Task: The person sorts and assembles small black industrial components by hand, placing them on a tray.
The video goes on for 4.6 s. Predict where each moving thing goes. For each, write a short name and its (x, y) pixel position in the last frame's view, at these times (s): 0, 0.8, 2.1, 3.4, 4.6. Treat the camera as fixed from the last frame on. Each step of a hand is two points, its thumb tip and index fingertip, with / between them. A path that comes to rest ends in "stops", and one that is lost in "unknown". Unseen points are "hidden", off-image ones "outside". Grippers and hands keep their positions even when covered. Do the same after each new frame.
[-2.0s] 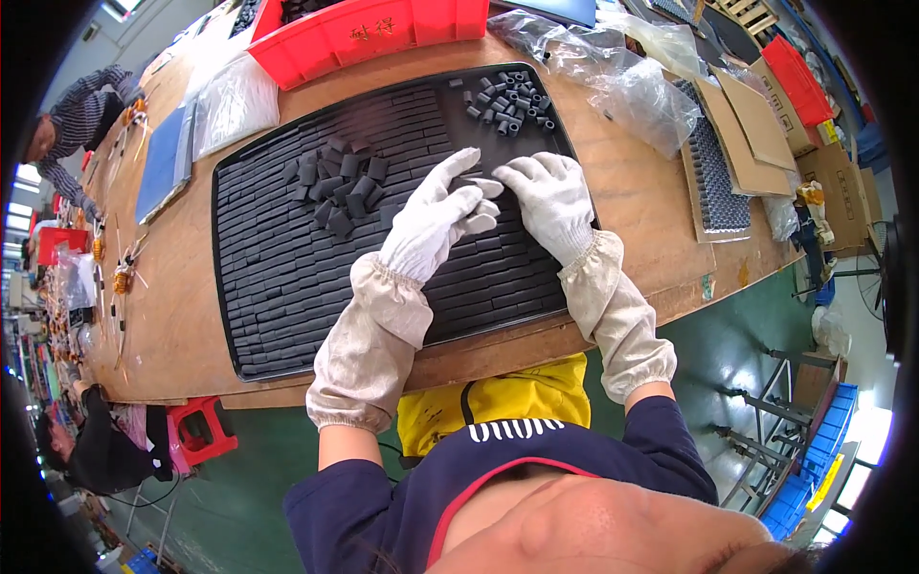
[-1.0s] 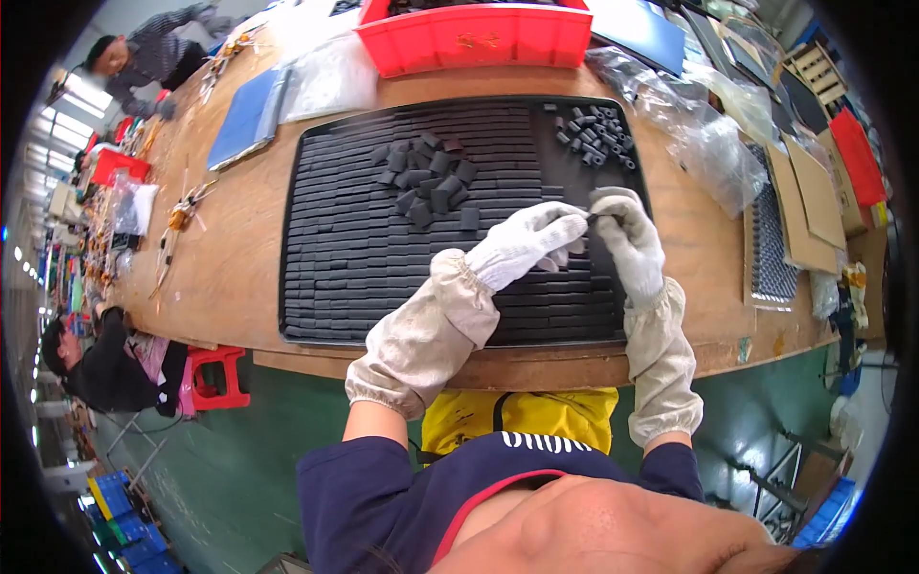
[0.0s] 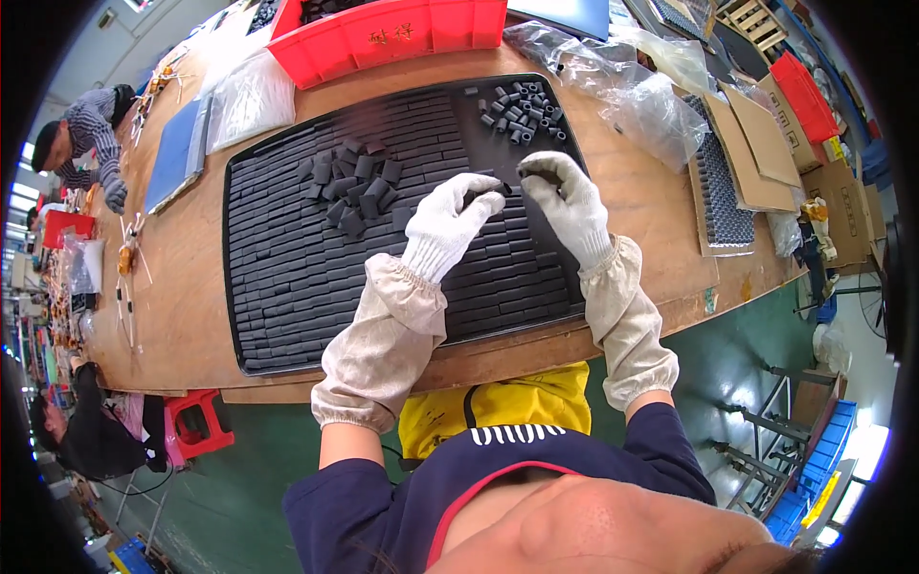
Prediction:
left hand: (496, 201)/(496, 189) (500, 206)/(497, 193) (468, 175)/(470, 157) (485, 188)/(484, 181) (488, 190)/(478, 170)
right hand: (530, 184)/(526, 168) (517, 202)/(508, 186) (529, 146)/(529, 133) (505, 172)/(504, 157) (508, 182)/(496, 165)

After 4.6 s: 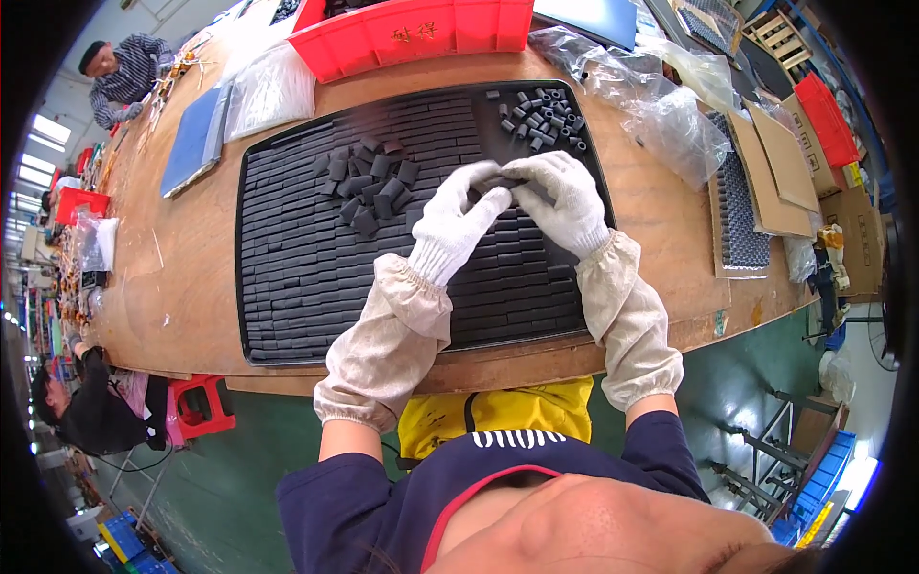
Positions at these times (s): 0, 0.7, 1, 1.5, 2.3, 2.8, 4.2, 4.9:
black rubber sleeve: (495, 182) (503, 186) (508, 191) (514, 193) (511, 192) (507, 187) hidden hidden
small black tube: hidden hidden hidden hidden (529, 169) (514, 184) hidden hidden
left hand: (502, 197)/(494, 175) (495, 197)/(501, 184) (503, 205)/(508, 197) (507, 202)/(512, 197) (507, 204)/(506, 195) (503, 199)/(503, 194) (462, 180)/(457, 152) (377, 143)/(367, 121)
right hand: (523, 190)/(512, 172) (540, 183)/(529, 173) (526, 194)/(520, 184) (530, 190)/(524, 178) (541, 174)/(537, 161) (521, 197)/(515, 178) (593, 143)/(583, 135) (583, 147)/(577, 137)

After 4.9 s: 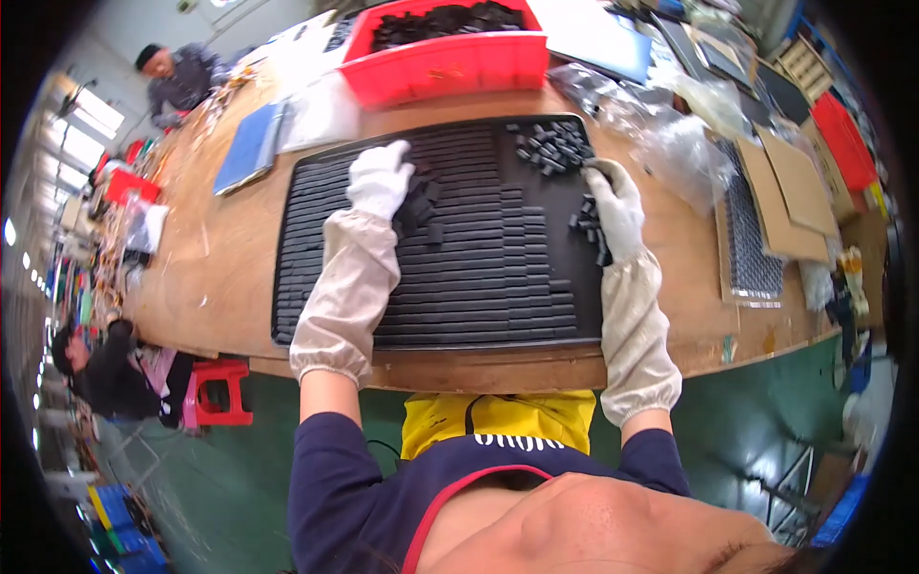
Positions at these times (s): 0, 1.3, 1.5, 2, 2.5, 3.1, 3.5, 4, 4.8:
black rubber sleeve: hidden hidden (511, 196) (530, 210) (534, 213) (536, 210) (544, 214) hidden hidden
left hand: (412, 167)/(405, 147) (485, 188)/(486, 167) (497, 188)/(507, 178) (521, 209)/(532, 207) (531, 221)/(533, 213) (527, 222)/(532, 212) (534, 226)/(539, 217) (559, 289)/(561, 272) (442, 187)/(423, 158)
right hand: (592, 176)/(588, 168) (591, 192)/(596, 183) (566, 202)/(563, 188) (551, 221)/(542, 208) (549, 219)/(544, 206) (550, 216)/(550, 202) (564, 204)/(562, 195) (592, 196)/(597, 188) (586, 217)/(587, 204)

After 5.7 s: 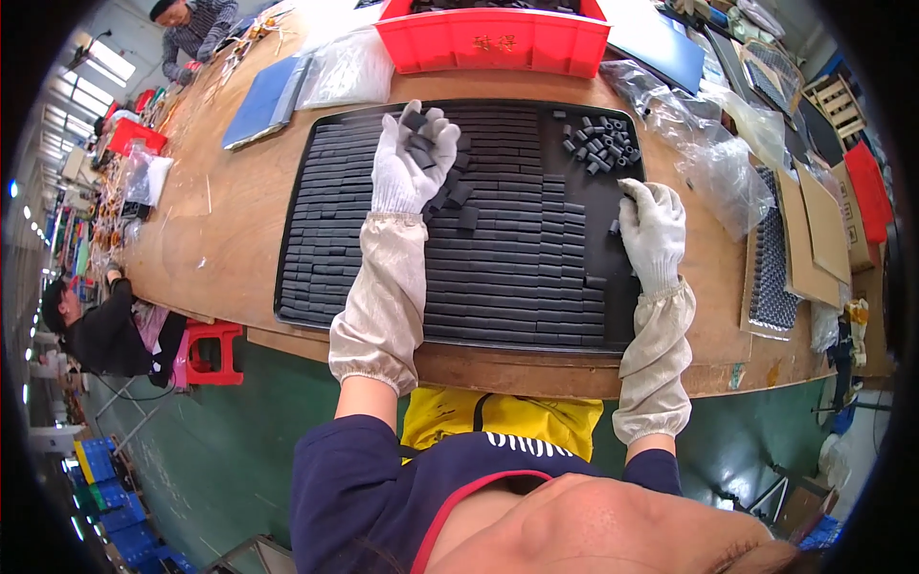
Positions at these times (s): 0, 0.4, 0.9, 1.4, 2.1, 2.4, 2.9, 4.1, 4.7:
black rubber sleeve: hidden hidden (574, 208) (581, 211) (580, 213) (581, 217) (589, 224) hidden hidden
left hand: (385, 120)/(418, 109) (416, 122)/(432, 115) (565, 207)/(566, 195) (574, 213)/(577, 218) (573, 223)/(569, 215) (575, 230)/(573, 221) (582, 239)/(583, 224) (565, 190)/(585, 192) (548, 193)/(560, 181)
right hand: (628, 204)/(626, 185) (626, 201)/(624, 183) (601, 212)/(607, 196) (594, 224)/(587, 209) (594, 217)/(601, 205) (592, 219)/(595, 209) (615, 205)/(608, 197) (606, 212)/(609, 197) (563, 248)/(557, 231)

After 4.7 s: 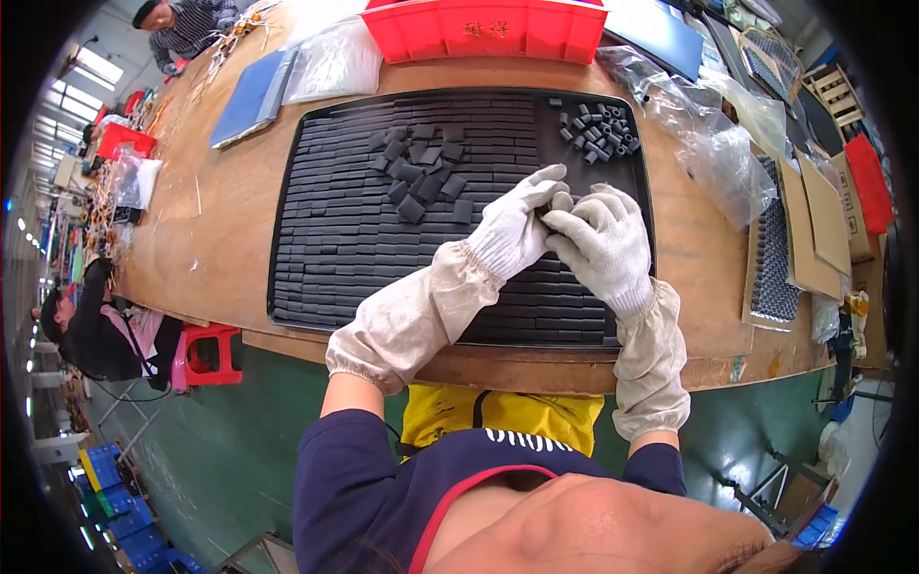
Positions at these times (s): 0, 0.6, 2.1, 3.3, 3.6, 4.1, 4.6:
left hand: (545, 184)/(558, 171) (586, 209)/(585, 214) (592, 207)/(586, 202) (468, 156)/(485, 136) (479, 174)/(489, 145) (518, 184)/(529, 170) (519, 177)/(532, 166)
right hand: (562, 241)/(556, 223) (601, 212)/(597, 197) (613, 206)/(609, 194) (583, 161)/(580, 146) (570, 153)/(555, 141) (568, 113)/(570, 95) (581, 126)/(582, 112)

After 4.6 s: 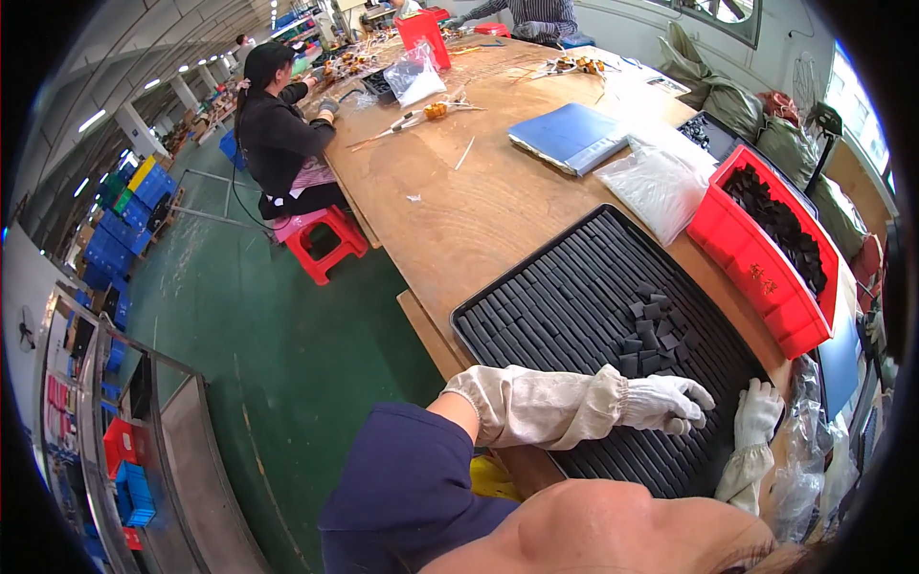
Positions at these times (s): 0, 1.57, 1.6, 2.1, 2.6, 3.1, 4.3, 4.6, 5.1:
left hand: (701, 412)/(708, 408) (703, 430)/(699, 421) (700, 428)/(700, 416) (696, 412)/(692, 411) (693, 417)/(690, 419) (691, 421)/(688, 414) (697, 427)/(706, 424) (701, 411)/(710, 407) (709, 399)/(707, 409)
right hand: (745, 397)/(754, 389) (711, 434)/(717, 422) (710, 432)/(716, 419) (723, 424)/(721, 409) (704, 427)/(716, 411) (693, 430)/(706, 413) (740, 434)/(753, 425) (741, 423)/(750, 415) (718, 433)/(723, 415)

